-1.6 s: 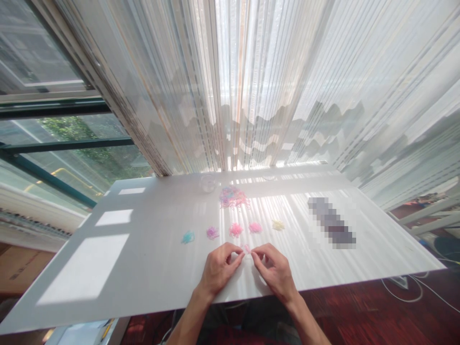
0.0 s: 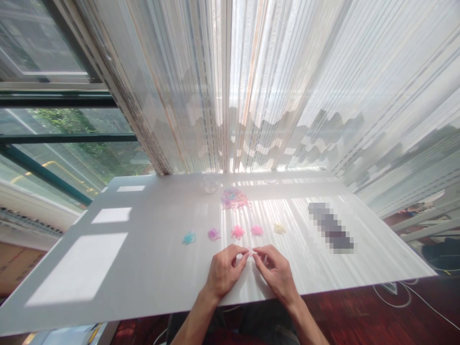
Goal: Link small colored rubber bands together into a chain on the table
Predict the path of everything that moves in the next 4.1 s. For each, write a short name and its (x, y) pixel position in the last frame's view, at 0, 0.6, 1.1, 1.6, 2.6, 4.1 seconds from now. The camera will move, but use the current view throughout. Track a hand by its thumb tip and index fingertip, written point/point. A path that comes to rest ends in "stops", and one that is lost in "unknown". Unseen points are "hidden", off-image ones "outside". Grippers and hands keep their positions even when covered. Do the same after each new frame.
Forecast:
right hand: (255, 254)/(252, 253) (253, 256)/(250, 257) (255, 256)/(252, 257) (252, 257)/(250, 254) (251, 255)/(249, 257) (285, 224)/(282, 224)

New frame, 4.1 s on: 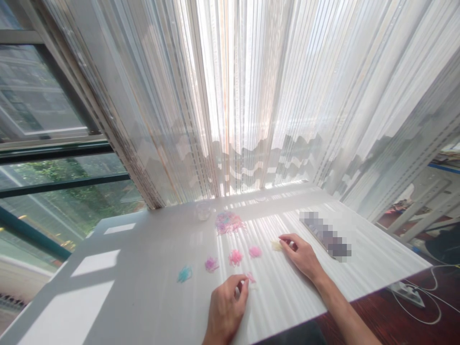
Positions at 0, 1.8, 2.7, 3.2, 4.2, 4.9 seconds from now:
left hand: (242, 282)/(248, 282) (245, 286)/(246, 292) (242, 288)/(245, 294) (245, 289)/(246, 279) (244, 286)/(248, 288) (244, 291)/(250, 295)
right hand: (280, 239)/(278, 240) (257, 285)/(254, 290) (254, 284)/(252, 289) (253, 283)/(251, 289) (253, 288)/(247, 281) (251, 295)/(251, 294)

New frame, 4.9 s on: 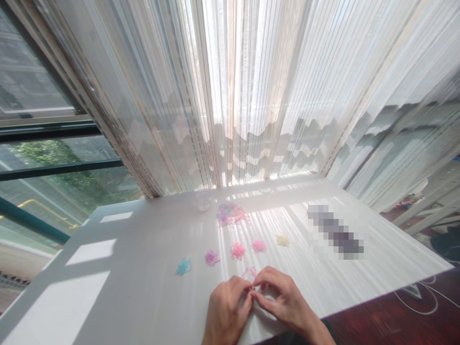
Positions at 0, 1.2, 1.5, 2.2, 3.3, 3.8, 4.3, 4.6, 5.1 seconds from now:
left hand: (246, 287)/(252, 292) (246, 284)/(248, 288) (244, 283)/(248, 287) (246, 284)/(249, 289) (238, 277)/(243, 276) (240, 277)/(245, 279) (241, 280)/(246, 282) (241, 279)/(245, 281) (238, 276)/(241, 279)
right hand: (253, 292)/(254, 291) (262, 279)/(257, 281) (287, 241)/(285, 239) (291, 236)/(287, 237) (259, 269)/(252, 267) (255, 274)/(248, 271) (256, 274)/(249, 276) stops

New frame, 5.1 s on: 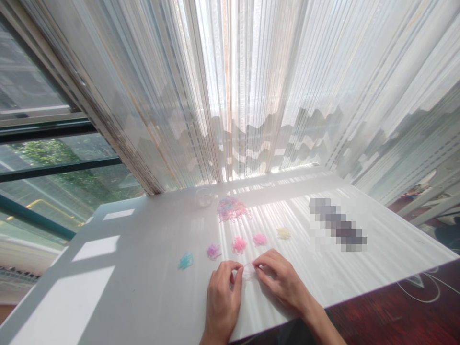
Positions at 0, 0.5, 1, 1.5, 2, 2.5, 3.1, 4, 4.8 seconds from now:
left hand: (240, 270)/(242, 273) (239, 269)/(242, 271) (206, 253)/(205, 256) (207, 253)/(209, 254) (206, 254)/(207, 253) (206, 259)/(207, 254) (211, 262)/(212, 261) (241, 275)/(246, 274) (241, 276)/(246, 275)
right hand: (260, 267)/(253, 269) (260, 268)/(253, 268) (260, 266)/(253, 268) (260, 266)/(253, 268) (260, 266)/(253, 267) (261, 267)/(253, 268) (261, 266)/(253, 268) (257, 272)/(252, 268) (270, 242)/(268, 246)

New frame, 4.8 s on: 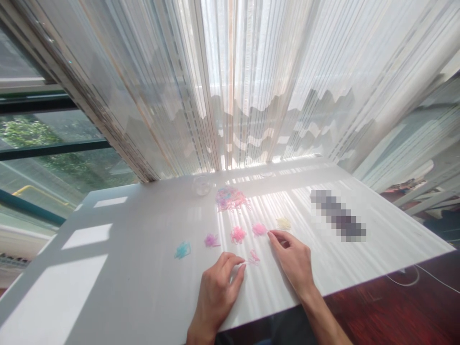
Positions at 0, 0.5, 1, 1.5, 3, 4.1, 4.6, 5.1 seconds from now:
small pink rubber band chain: (254, 257) (254, 257) (243, 256) (250, 261) (248, 262) (247, 263) (255, 257) (255, 257)
left hand: (240, 266)/(245, 265) (238, 264)/(242, 259) (231, 261)/(235, 258) (202, 251)/(204, 246) (235, 264)/(239, 265) (236, 265)/(240, 260) (235, 265)/(237, 258) (236, 264)/(240, 264)
right hand: (270, 233)/(268, 236) (266, 242)/(263, 241) (250, 258)/(246, 257) (252, 259)/(248, 263) (254, 258)/(248, 256) (251, 262)/(248, 265) (274, 230)/(272, 234) (273, 231)/(269, 232)

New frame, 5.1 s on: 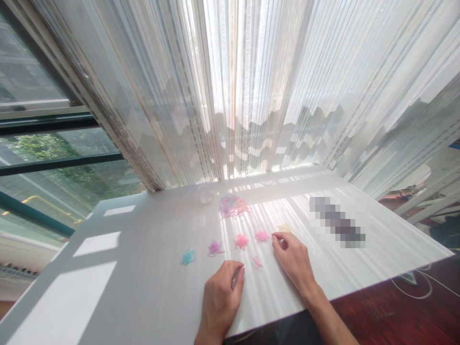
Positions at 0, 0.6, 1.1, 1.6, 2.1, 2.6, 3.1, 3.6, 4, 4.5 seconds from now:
left hand: (240, 269)/(244, 269) (248, 267)/(253, 262) (247, 265)/(252, 269) (246, 263)/(248, 266) (246, 265)/(248, 265) (245, 264)/(247, 267) (244, 265)/(246, 265) (245, 266)/(247, 266) stops
right hand: (275, 236)/(271, 238) (267, 255)/(260, 257) (261, 258)/(259, 261) (261, 262)/(256, 263) (260, 261)/(255, 262) (260, 261)/(254, 262) (273, 236)/(269, 240) (273, 235)/(270, 239) (271, 235)/(269, 239) (258, 263)/(259, 260)

